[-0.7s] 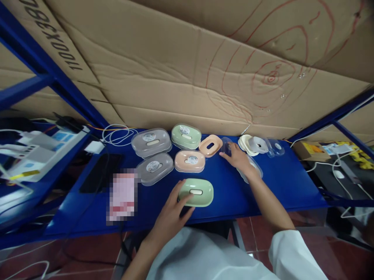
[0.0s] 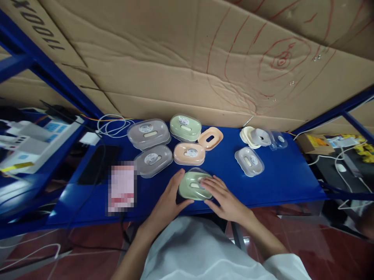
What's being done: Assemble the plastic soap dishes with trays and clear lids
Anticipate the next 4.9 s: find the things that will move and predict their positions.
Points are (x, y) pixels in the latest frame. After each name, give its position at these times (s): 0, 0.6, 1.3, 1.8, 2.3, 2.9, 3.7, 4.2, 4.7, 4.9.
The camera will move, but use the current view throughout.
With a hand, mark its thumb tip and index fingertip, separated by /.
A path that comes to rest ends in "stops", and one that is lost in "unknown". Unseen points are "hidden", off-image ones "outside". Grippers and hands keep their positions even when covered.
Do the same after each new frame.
small green soap dish: (195, 187) (194, 190) (197, 194) (219, 156) (214, 136) stops
clear lid with sticker: (199, 182) (194, 188) (197, 193) (219, 155) (215, 135) stops
peach slotted soap tray: (210, 138) (210, 138) (212, 141) (265, 170) (198, 192) (194, 185) (207, 178) (196, 184) (192, 184) (193, 181)
cream soap dish base: (251, 139) (251, 139) (251, 139) (251, 139) (251, 139) (251, 135) (208, 195) hidden hidden hidden
left hand: (191, 198)/(184, 172) (188, 206)/(186, 181) (187, 209)/(193, 196) (222, 180)/(224, 160) (193, 206)/(202, 199) (188, 199)/(196, 192) (203, 191)/(209, 185) (196, 201)/(203, 193) (188, 199)/(193, 190) (187, 197)/(192, 187)
right hand: (207, 202)/(200, 186) (202, 207)/(190, 202) (213, 152)/(210, 149) (279, 187)/(275, 182) (224, 178)/(218, 169) (246, 136)/(246, 134) (226, 186)/(224, 176) (211, 192)/(200, 188) (207, 192)/(198, 187) (236, 149)/(237, 140)

